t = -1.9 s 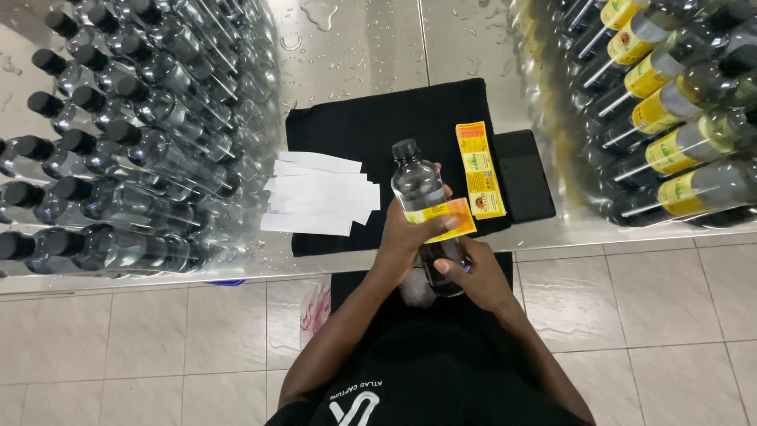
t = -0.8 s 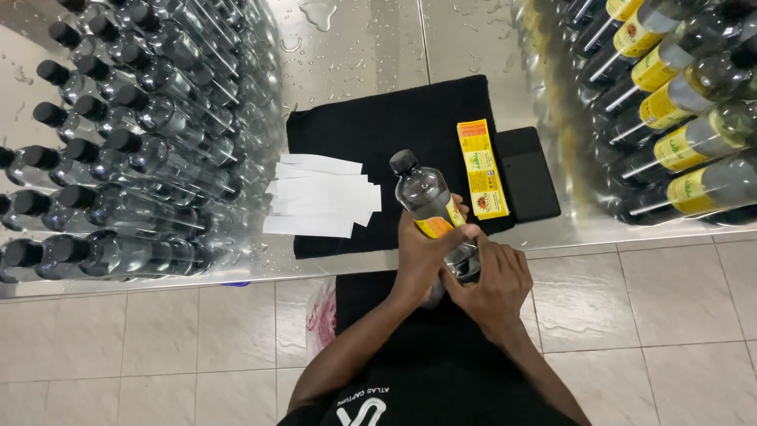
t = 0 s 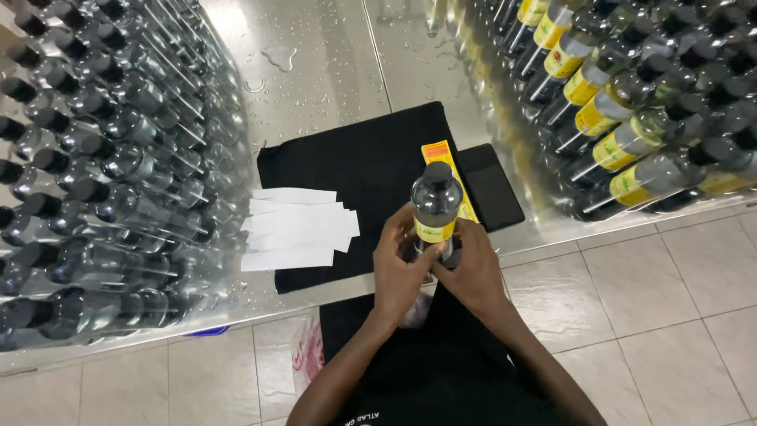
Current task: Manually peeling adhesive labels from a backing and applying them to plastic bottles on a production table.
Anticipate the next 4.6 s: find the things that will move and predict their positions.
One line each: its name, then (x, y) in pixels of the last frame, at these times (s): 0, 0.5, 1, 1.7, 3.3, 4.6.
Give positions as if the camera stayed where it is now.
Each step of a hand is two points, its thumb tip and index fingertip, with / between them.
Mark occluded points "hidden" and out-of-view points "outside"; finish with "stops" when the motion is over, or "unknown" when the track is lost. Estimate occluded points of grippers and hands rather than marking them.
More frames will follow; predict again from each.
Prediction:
clear plastic bottle with black cap: (435, 215) (480, 1) outside hidden hidden hidden
yellow adhesive label: (434, 230) (475, 15) outside hidden hidden hidden
yellow adhesive label: (445, 166) (445, 166) (445, 166) (445, 166) (445, 166) (438, 223)
left hand: (447, 245)/(412, 201) (375, 238)/(357, 215) (377, 254)/(364, 238) (359, 243)/(356, 234) (478, 375)/(495, 369) (396, 210)/(392, 196)
right hand: (429, 251)/(453, 219) (451, 42)/(474, 19) outside outside (380, 189)/(409, 178) (494, 233)/(493, 221)

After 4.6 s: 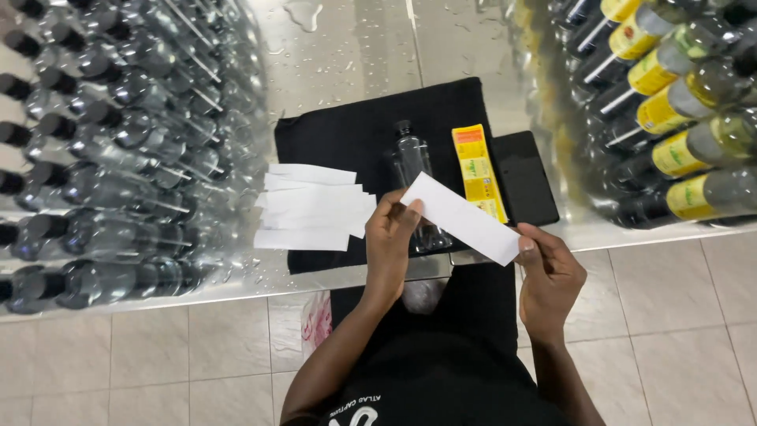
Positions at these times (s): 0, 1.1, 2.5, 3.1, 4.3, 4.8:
yellow adhesive label: (462, 219) (484, 250) (443, 264) (544, 214) (439, 251) (448, 212)
white label backing strip: (462, 219) (435, 233) (430, 256) (309, 191) (315, 199) (315, 199)
left hand: (420, 207)/(416, 187) (414, 231)/(409, 227) (400, 242)/(424, 235) (293, 194)/(274, 183) (433, 251)/(409, 208) (403, 226)/(396, 223)
right hand: (525, 238)/(525, 224) (505, 249)/(502, 256) (460, 270)/(455, 256) (558, 239)/(556, 223) (449, 247)/(457, 230) (462, 208)/(464, 202)

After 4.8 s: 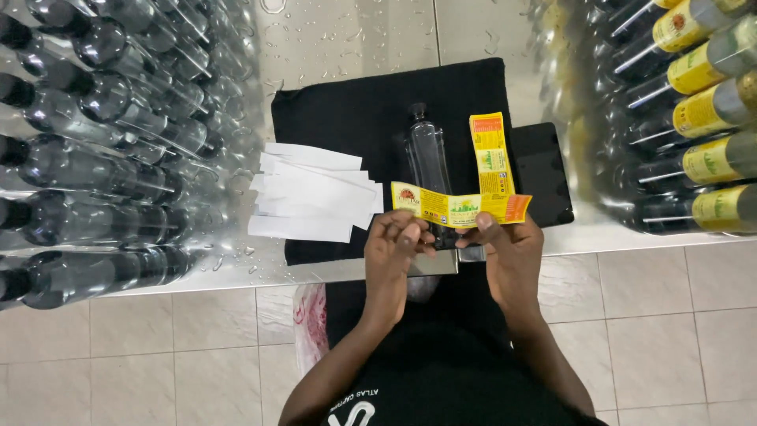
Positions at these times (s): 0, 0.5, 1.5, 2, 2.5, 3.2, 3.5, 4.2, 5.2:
clear plastic bottle with black cap: (429, 173) (429, 173) (429, 173) (429, 173) (429, 173) (444, 185) (477, 191) (445, 233) (475, 242)
yellow adhesive label: (460, 208) (443, 201) (438, 166) (437, 165) (437, 166) (442, 182) (477, 209) (456, 258) (475, 252)
left hand: (417, 227)/(408, 221) (413, 208)/(411, 207) (415, 169)/(400, 153) (415, 168)/(401, 154) (415, 168)/(402, 155) (429, 182)/(414, 159) (445, 215)/(390, 178) (411, 232)/(446, 213) (510, 253)/(485, 183)
right hand: (483, 211)/(483, 202) (470, 196)/(469, 191) (453, 160)/(467, 149) (453, 160)/(465, 151) (451, 162)/(464, 151) (443, 217)/(450, 191) (453, 240)/(458, 204) (425, 264)/(457, 225) (462, 299)/(479, 252)

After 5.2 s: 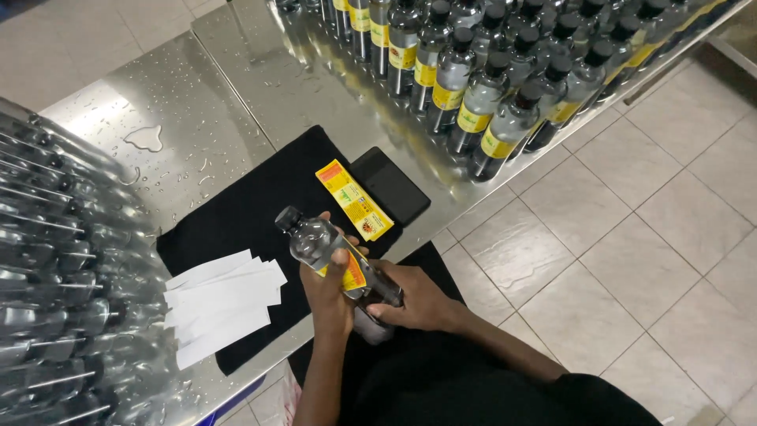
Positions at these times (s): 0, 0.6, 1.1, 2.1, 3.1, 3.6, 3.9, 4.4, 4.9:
clear plastic bottle with black cap: (338, 260) (337, 252) (331, 258) (313, 31) hidden hidden hidden hidden hidden
clear plastic bottle with black cap: hidden hidden hidden hidden hidden hidden (68, 322) (274, 246) (290, 245)
yellow adhesive label: (344, 267) (344, 263) (341, 264) (314, 44) hidden hidden hidden hidden hidden
yellow adhesive label: (354, 200) (354, 200) (354, 200) (354, 200) (354, 200) (354, 200) (354, 200) (354, 200) (371, 201)
left hand: (344, 253)/(324, 215) (330, 249)/(342, 227) (340, 248)/(331, 222) (306, 289)/(275, 275) (82, 346)/outside (51, 296)/outside (93, 297)/(7, 331) (276, 224)/(231, 219) (288, 223)/(246, 223)
right hand: (361, 309)/(360, 266) (353, 300)/(365, 257) (355, 295)/(368, 254) (304, 71)/(320, 49) (300, 39)/(280, 18) (319, 122)/(320, 107) (359, 227)/(349, 213) (369, 244)/(361, 236) (415, 194)/(405, 191)

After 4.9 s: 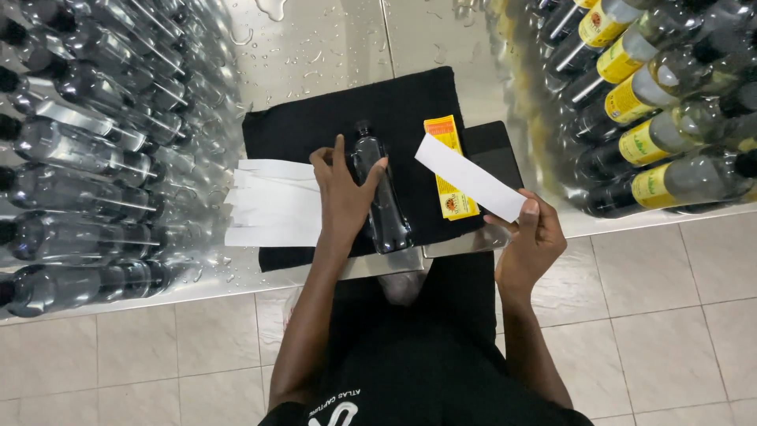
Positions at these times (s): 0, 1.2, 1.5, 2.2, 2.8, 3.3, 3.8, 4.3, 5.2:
yellow adhesive label: (471, 179) (451, 183) (433, 198) (446, 230) (427, 250) (438, 274) (440, 267) (436, 230) (376, 222)
white label backing strip: (471, 179) (455, 183) (438, 196) (451, 228) (378, 200) (455, 238) (444, 261) (335, 206) (280, 200)
left hand: (386, 164)/(344, 142) (381, 186)/(346, 156) (377, 183)/(376, 168) (420, 218)/(412, 203) (334, 188)/(318, 177) (424, 242)/(410, 216) (447, 288)/(446, 244) (286, 193)/(290, 188) (344, 209)/(351, 203)
right hand: (536, 203)/(524, 192) (520, 199)/(508, 190) (490, 212)/(496, 194) (421, 227)/(431, 209) (460, 274)/(459, 263) (488, 240)/(485, 233) (452, 259)/(450, 256) (486, 251)/(487, 236) (432, 254)/(418, 251)

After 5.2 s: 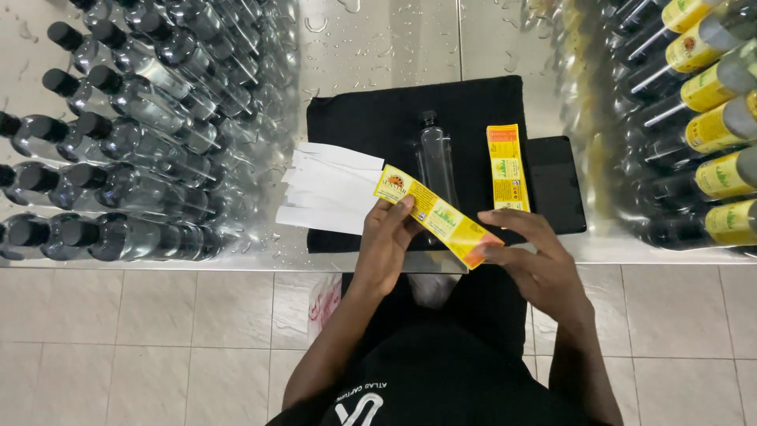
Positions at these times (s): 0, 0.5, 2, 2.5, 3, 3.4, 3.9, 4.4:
clear plastic bottle with black cap: (438, 172) (438, 172) (438, 172) (438, 172) (438, 172) (439, 176) (484, 194) (509, 206)
yellow adhesive label: (439, 217) (463, 219) (447, 166) (448, 166) (447, 166) (444, 164) (478, 206) (508, 229)
left hand: (408, 200)/(412, 195) (432, 219)/(429, 213) (421, 163)/(410, 151) (420, 162)/(409, 151) (420, 163)/(409, 150) (425, 159)/(416, 158) (462, 195)/(433, 169) (477, 230)/(477, 209)
right hand: (495, 255)/(481, 250) (489, 223)/(490, 212) (464, 160)/(475, 164) (466, 159)/(478, 164) (459, 162)/(471, 167) (456, 165)/(467, 170) (447, 244)/(469, 204) (452, 238)/(476, 216)

